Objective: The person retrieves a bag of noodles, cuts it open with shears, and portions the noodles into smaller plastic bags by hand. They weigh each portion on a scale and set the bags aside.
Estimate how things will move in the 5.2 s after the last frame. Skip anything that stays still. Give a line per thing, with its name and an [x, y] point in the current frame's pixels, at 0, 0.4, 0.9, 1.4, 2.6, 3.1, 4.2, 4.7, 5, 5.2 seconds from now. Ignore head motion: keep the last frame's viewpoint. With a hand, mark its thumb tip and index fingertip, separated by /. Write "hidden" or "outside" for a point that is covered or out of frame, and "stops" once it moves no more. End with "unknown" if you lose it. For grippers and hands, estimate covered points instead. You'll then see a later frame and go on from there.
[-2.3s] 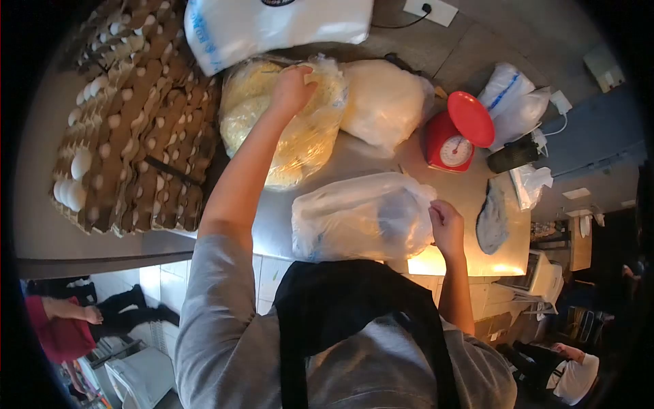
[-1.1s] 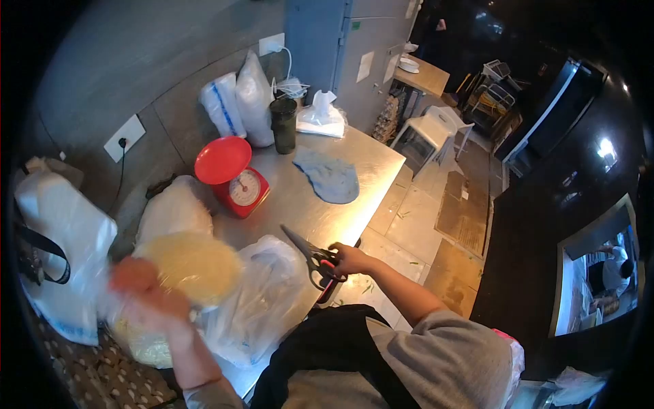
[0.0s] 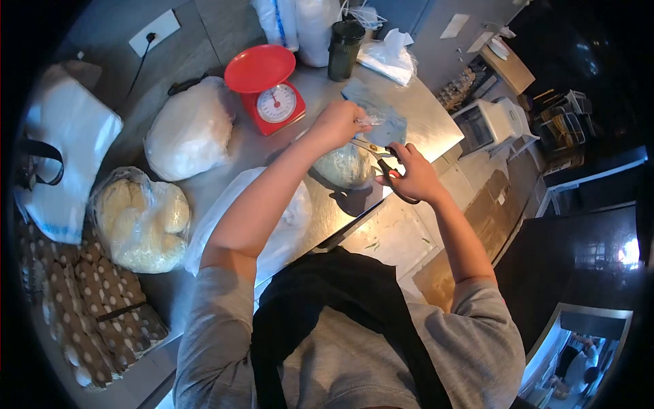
red and black kitchen shears: [380, 158] [388, 164] [389, 160] [393, 144] [384, 140] stops
pack of yellow noodles: [342, 164] [339, 162] [343, 162] [335, 152] [332, 163] [341, 157] [262, 245] [260, 237] [256, 240] [254, 241]
left hand: [371, 129]/[364, 123] [371, 128]/[365, 123] [373, 120]/[365, 116] [280, 86]/[287, 93] [299, 132]/[294, 125] [317, 131]/[317, 125] [231, 236]/[228, 228] [233, 230]/[229, 227] [222, 252]/[215, 249] [210, 246]/[207, 254]
right hand: [382, 178]/[394, 148] [384, 183]/[392, 155] [384, 176]/[390, 153] [398, 155]/[406, 131] [377, 183]/[382, 179] [369, 149]/[344, 153] [245, 238]/[244, 227] [245, 219]/[251, 210] [259, 221]/[268, 213] [249, 223]/[254, 218]

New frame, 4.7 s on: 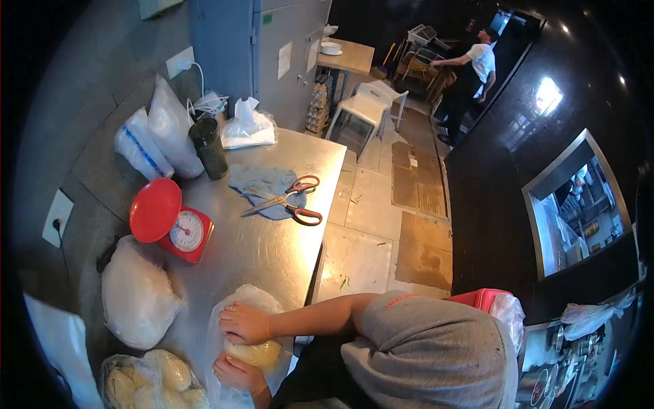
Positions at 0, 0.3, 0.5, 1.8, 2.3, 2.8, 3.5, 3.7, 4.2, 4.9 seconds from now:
pack of yellow noodles: hidden hidden hidden outside outside outside outside outside [243, 358] [282, 256]
left hand: [229, 356]/[224, 355] [235, 377]/[228, 379] [222, 380]/[225, 387] [158, 394]/[138, 391] outside outside outside outside [263, 404]/[239, 375] [307, 244]/[282, 236]
right hand: [231, 341]/[229, 331] [242, 335]/[243, 325] [236, 342]/[237, 336] [225, 258]/[224, 232] outside outside outside outside [314, 377]/[315, 372] [306, 212]/[299, 195]

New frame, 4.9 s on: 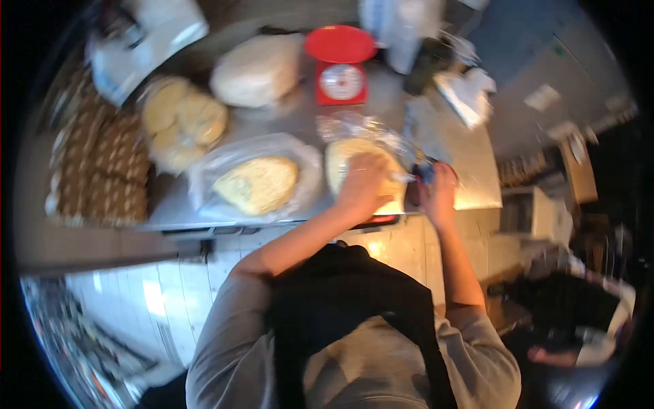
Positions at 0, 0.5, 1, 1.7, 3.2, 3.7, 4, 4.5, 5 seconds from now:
red and black kitchen shears: [423, 168] [427, 173] [446, 183] [398, 148] [428, 167] stops
large translucent white plastic bag: [255, 179] [255, 179] [255, 179] [255, 179] [255, 179] [255, 179] [245, 187] [228, 185] [252, 189]
pack of yellow noodles: [363, 174] [353, 174] [363, 163] [347, 153] [370, 127] [360, 135] [277, 142] [185, 190] [201, 198]
left hand: [386, 195]/[383, 165] [383, 157]/[378, 151] [384, 130]/[380, 122] [380, 116]/[376, 114] [344, 170]/[332, 106] [254, 172]/[229, 145] [195, 200]/[191, 201] [163, 203]/[162, 208] [185, 214]/[189, 214]
right hand: [420, 185]/[434, 169] [426, 196]/[436, 179] [425, 202]/[453, 179] [392, 171]/[400, 132] [387, 158]/[388, 134] [390, 136]/[358, 126] [294, 132]/[281, 125] [173, 214]/[173, 204] [191, 229]/[192, 226]

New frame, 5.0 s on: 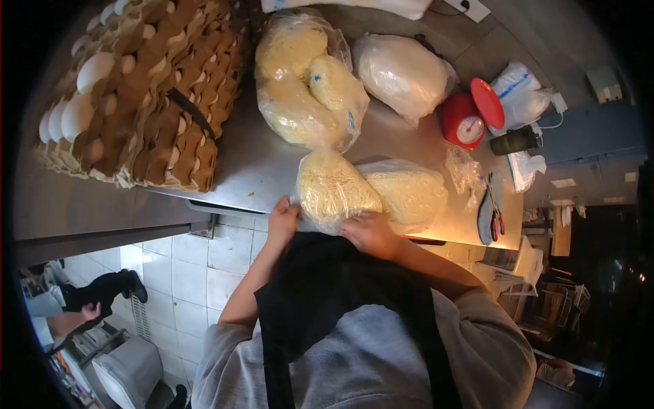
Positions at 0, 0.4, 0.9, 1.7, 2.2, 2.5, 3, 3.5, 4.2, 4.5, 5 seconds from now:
large translucent white plastic bag: [383, 196] [389, 196] [385, 200] [375, 184] [385, 188] [394, 189] [413, 200] [360, 182] [302, 167] stops
pack of yellow noodles: [406, 196] [406, 196] [406, 196] [406, 196] [406, 196] [406, 196] [406, 196] [392, 188] [327, 173] stops
pack of yellow noodles: [335, 191] [340, 190] [338, 204] [344, 168] [346, 176] [370, 179] [370, 179] [338, 179] [256, 180] stops
clear plastic noodle wrapper: hidden hidden hidden [349, 195] [353, 200] [427, 155] [469, 180] [487, 187] stops
left hand: [299, 203]/[299, 203] [305, 182]/[301, 182] [291, 177]/[293, 177] [322, 124]/[319, 130] [323, 147]/[319, 151] [336, 139]/[331, 143] [379, 151]/[367, 154] [303, 118]/[294, 121] [175, 154]/[142, 145] [169, 190]/[145, 190] [174, 180]/[157, 186]
right hand: [343, 233]/[348, 230] [366, 230]/[368, 217] [320, 182]/[313, 166] [363, 173]/[364, 168] [373, 188]/[371, 187] [468, 134]/[464, 131] [509, 177]/[521, 176] [396, 200]/[405, 172] [369, 66]/[361, 57] [294, 38]/[280, 19] [304, 34]/[308, 28]

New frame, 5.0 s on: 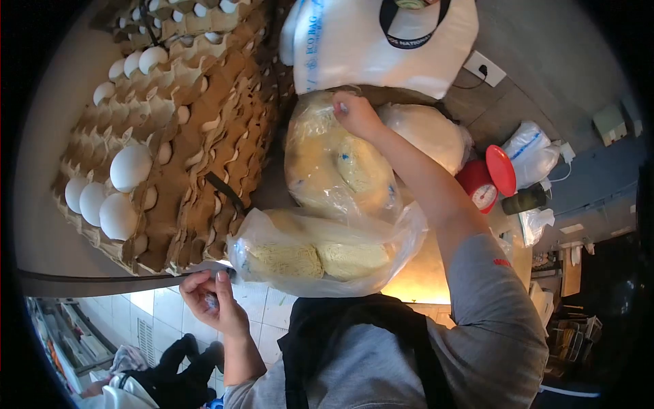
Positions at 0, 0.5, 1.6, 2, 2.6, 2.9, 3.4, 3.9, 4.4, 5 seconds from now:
red and black kitchen shears: [507, 275] [507, 275] [507, 273] [505, 279] [509, 294] [503, 304] [490, 279] [485, 279] [491, 275] [491, 275]
pack of yellow noodles: [319, 128] [451, 182] [464, 265] [455, 261] [457, 261] [459, 265] [463, 269] [464, 261] [455, 260] [504, 274]
left hand: [220, 273]/[203, 276] [301, 322]/[283, 330] [490, 249]/[484, 248] [476, 246]/[471, 242] [479, 243]/[464, 242] [494, 248]/[486, 239] [506, 258]/[503, 247] [531, 222]/[525, 213] [443, 243]/[434, 246] [496, 272]/[482, 250]
right hand: [333, 114]/[337, 108] [498, 159]/[516, 160] [504, 287]/[514, 275] [506, 286]/[514, 272] [508, 299]/[511, 291] [500, 312]/[508, 294] [485, 302]/[505, 273] [488, 296]/[495, 282] [470, 261]/[462, 259] [518, 271]/[501, 249]

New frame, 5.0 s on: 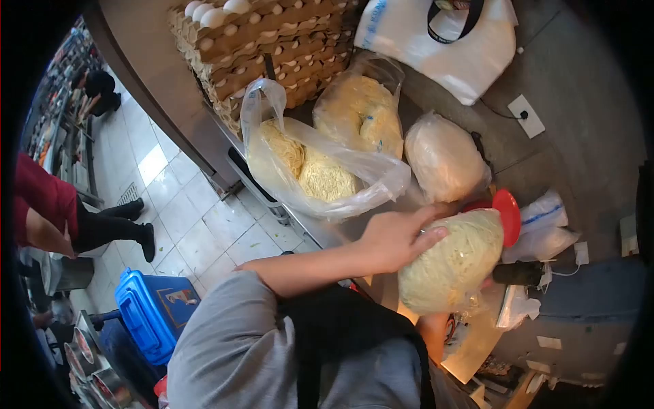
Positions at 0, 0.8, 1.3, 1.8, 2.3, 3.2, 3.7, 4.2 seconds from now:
large translucent white plastic bag: [317, 166] [298, 144] [300, 146] [296, 156] [301, 157] [305, 157] [292, 164] [297, 155]
pack of yellow noodles: [453, 261] [284, 145] [299, 138] [292, 149] [291, 143] [308, 137] [287, 134] [287, 134]
clear plastic noodle wrapper: hidden hidden hidden hidden hidden [302, 100] [410, 135] [446, 262]
left hand: [440, 233]/[437, 211] [249, 69]/[256, 79] [245, 74]/[254, 78] [243, 75]/[254, 78] [240, 77]/[250, 79] [239, 75]/[249, 74] [235, 93]/[238, 86] [270, 123]/[258, 119]
right hand: [472, 278]/[463, 242] [266, 154]/[268, 114] [265, 129]/[267, 120] [263, 110]/[277, 118] [286, 117]/[298, 102] [289, 64]/[296, 73] [495, 144]/[492, 140] [474, 292]/[474, 292]

